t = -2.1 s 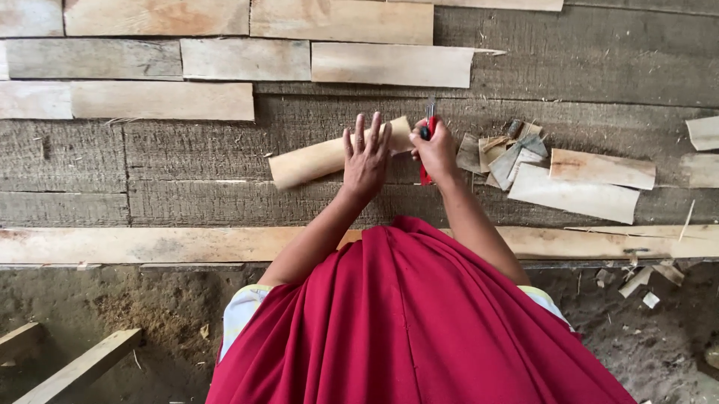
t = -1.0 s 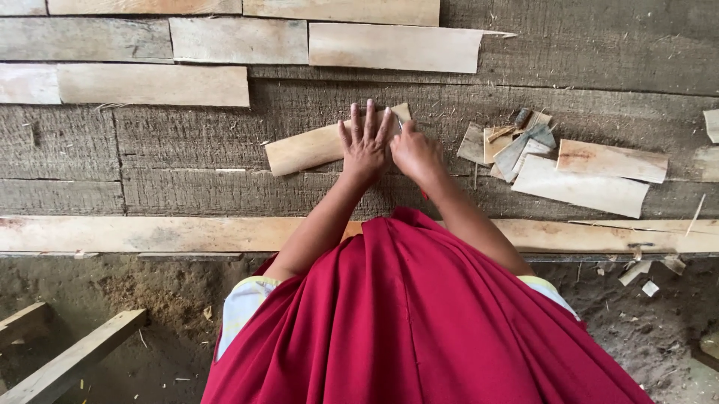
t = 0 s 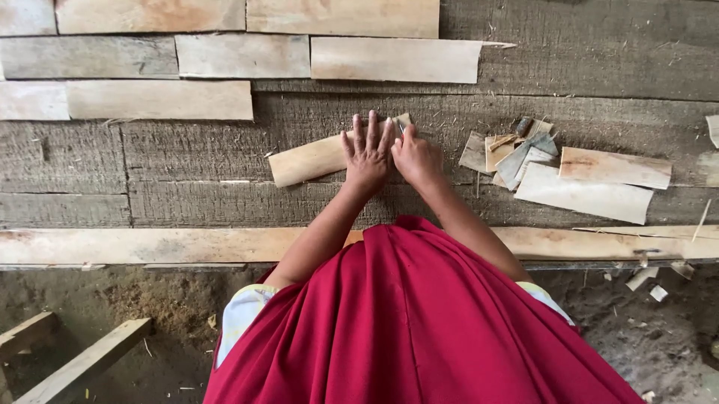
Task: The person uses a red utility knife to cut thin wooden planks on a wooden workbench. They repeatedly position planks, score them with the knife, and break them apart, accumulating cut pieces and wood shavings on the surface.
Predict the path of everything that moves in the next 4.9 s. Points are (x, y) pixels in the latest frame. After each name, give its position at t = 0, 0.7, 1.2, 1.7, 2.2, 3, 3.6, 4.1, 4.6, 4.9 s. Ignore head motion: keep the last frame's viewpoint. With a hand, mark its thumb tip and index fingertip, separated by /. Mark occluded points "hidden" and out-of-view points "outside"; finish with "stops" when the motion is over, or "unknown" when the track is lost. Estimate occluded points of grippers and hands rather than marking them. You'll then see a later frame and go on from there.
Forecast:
red utility knife: (402, 135) (417, 171) (415, 178) (404, 135) (401, 131) (418, 157) (426, 130) (403, 120) stops
short tan wood strip: (339, 151) (340, 152) (343, 151) (339, 152) (339, 151) (334, 154) (346, 110) (323, 106) stops
left hand: (392, 152)/(391, 122) (393, 154)/(391, 122) (398, 153)/(392, 121) (393, 155)/(390, 123) (392, 152)/(391, 121) (389, 159)/(383, 126) (354, 129)/(335, 103) (329, 125)/(302, 100) stops
right hand: (394, 146)/(408, 139) (398, 154)/(412, 144) (404, 172)/(418, 162) (396, 148)/(409, 146) (393, 145)/(405, 139) (403, 144)/(411, 142) (407, 122)/(420, 118) (383, 110)/(394, 104) stops

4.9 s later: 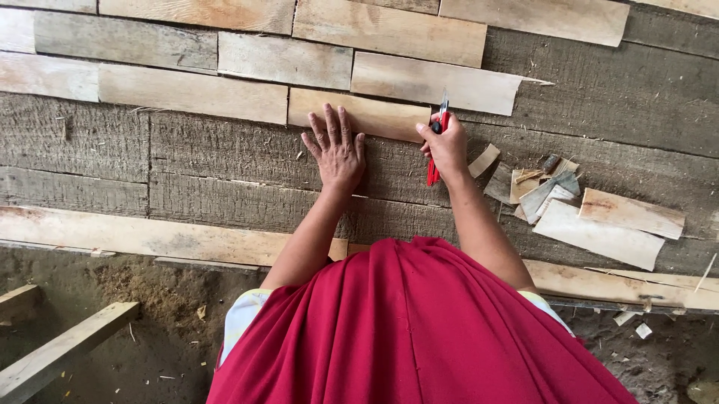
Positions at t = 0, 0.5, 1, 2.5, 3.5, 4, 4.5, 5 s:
red utility knife: (438, 140) (438, 139) (438, 138) (439, 141) (441, 140) (463, 147) (528, 186) (628, 211)
left hand: (362, 135)/(341, 107) (316, 124)/(282, 110) (298, 121)/(262, 112) (299, 121)/(268, 108) (304, 122)/(277, 104) (319, 126)/(286, 107) (460, 204)/(475, 179) (507, 214)/(516, 196)
right hand: (419, 124)/(431, 120) (421, 127)/(433, 120) (420, 127)/(433, 119) (424, 125)/(435, 122) (423, 129)/(435, 125) (457, 152)/(470, 144) (524, 186)/(534, 184) (629, 229)/(630, 202)

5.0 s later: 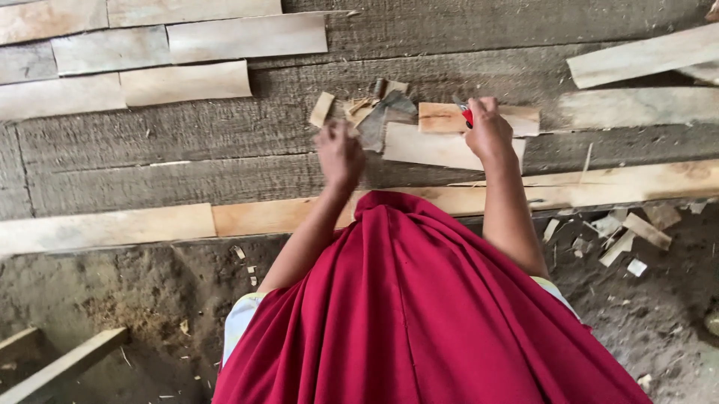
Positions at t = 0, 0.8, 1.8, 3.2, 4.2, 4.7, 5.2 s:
red utility knife: (467, 116) (475, 111) (482, 83) (448, 73) outside outside outside
wide pale wood strip: (444, 148) (444, 148) (463, 99) (357, 71) outside outside outside
orange-stained wood strip: (479, 119) (505, 47) stops
pile of small wood scraps: (376, 112) (418, 112) (513, 127) (474, 34) stops
left hand: (353, 145)/(347, 123) (401, 138)/(408, 116) (347, 125)/(344, 103) (316, 102)/(281, 97) (331, 26)/(304, 7) stops
right hand: (473, 133)/(468, 106) (473, 121)/(473, 115) (482, 93)/(483, 90) (426, 65)/(431, 52) outside outside outside

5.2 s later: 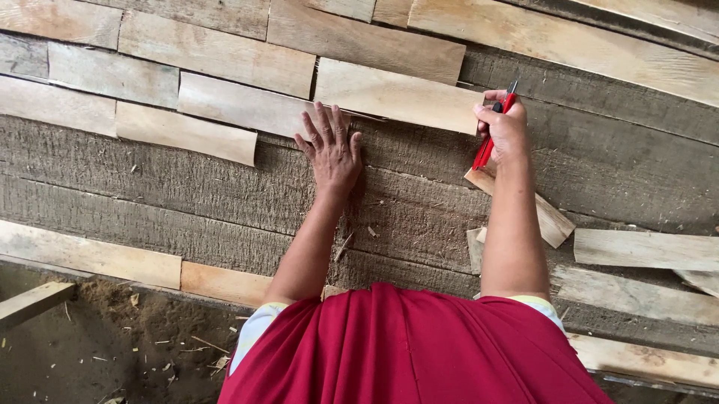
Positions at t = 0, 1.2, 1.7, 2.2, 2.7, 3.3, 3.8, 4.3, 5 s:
red utility knife: (495, 126) (483, 177) (434, 196) (428, 193) (426, 192) (423, 188) (423, 186) (432, 198) (472, 256)
wide pale wood strip: (399, 97) (378, 142) (341, 166) (335, 164) stops
left hand: (357, 132)/(335, 105) (314, 165)/(286, 148) (299, 180)/(274, 164) (304, 177)/(277, 162) (304, 176)/(277, 161) (303, 174)/(278, 159) (305, 174)/(279, 158) (307, 174)/(281, 159) (351, 192)/(340, 174)
right hand: (476, 105)/(488, 94) (462, 163)/(472, 151) (417, 179)/(427, 166) (408, 177)/(420, 166) (407, 180)/(417, 167) (407, 177)/(414, 168) (406, 177)/(414, 165) (418, 198)/(425, 192) (466, 262)/(477, 252)

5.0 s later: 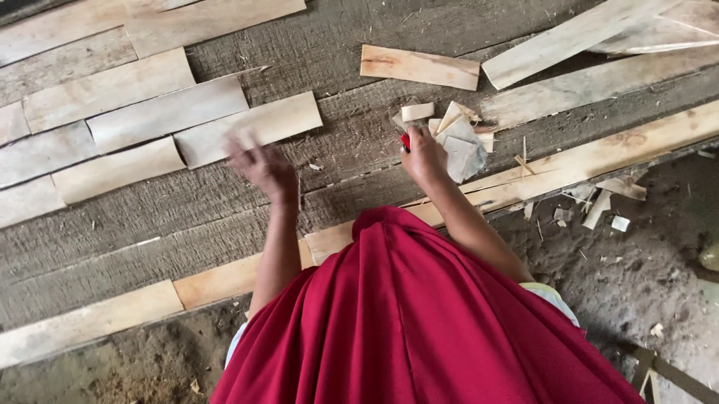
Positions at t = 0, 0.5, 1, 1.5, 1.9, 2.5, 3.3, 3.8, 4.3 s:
red utility knife: (406, 141) (510, 110) (544, 85) (568, 59) (484, 79) (433, 70) (433, 45) (394, 32) (389, 39)
long pale wood strip: (579, 36) (579, 36) (576, 30) outside (544, 2) (372, 6) (351, 40) (310, 17) (303, 27)
pile of small wood scraps: (455, 140) (451, 142) (453, 133) (437, 154) stops
left hand: (271, 144)/(245, 128) (434, 135)/(413, 112) (459, 131)/(451, 105) (451, 91)/(422, 78) (390, 92)/(380, 78) (260, 111)/(259, 109) (233, 82)/(198, 90) (270, 67)/(230, 46) (278, 62)/(251, 43)
right hand: (404, 149)/(407, 136) (497, 107)/(505, 96) (542, 62)/(564, 58) (573, 34)/(603, 41) (474, 49)/(485, 53) (425, 37)/(433, 39) (429, 11)/(432, 21) outside/(394, 6) (382, 4)/(387, 14)

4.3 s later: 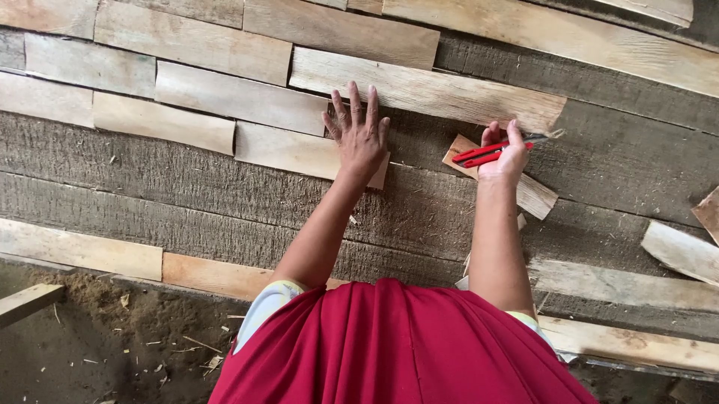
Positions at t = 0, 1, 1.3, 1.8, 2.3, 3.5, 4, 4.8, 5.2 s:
red utility knife: (499, 150) (497, 160) (537, 154) (545, 135) (543, 134) (493, 134) (477, 121) (475, 145) (469, 169)
left hand: (387, 117)/(372, 86) (388, 114)/(374, 85) (379, 114)/(373, 85) (389, 106)/(375, 88) (390, 106)/(375, 88) (441, 103)/(436, 68) (449, 113)/(466, 81) (444, 117)/(468, 86) (462, 111)/(468, 83)
right hand: (514, 119)/(512, 127) (508, 131)/(507, 135) (536, 125)/(550, 124) (524, 122)/(544, 124) (523, 123)/(545, 123) (498, 110)/(501, 105) (475, 108)/(480, 109) (469, 108)/(490, 97) (463, 141)/(472, 137)

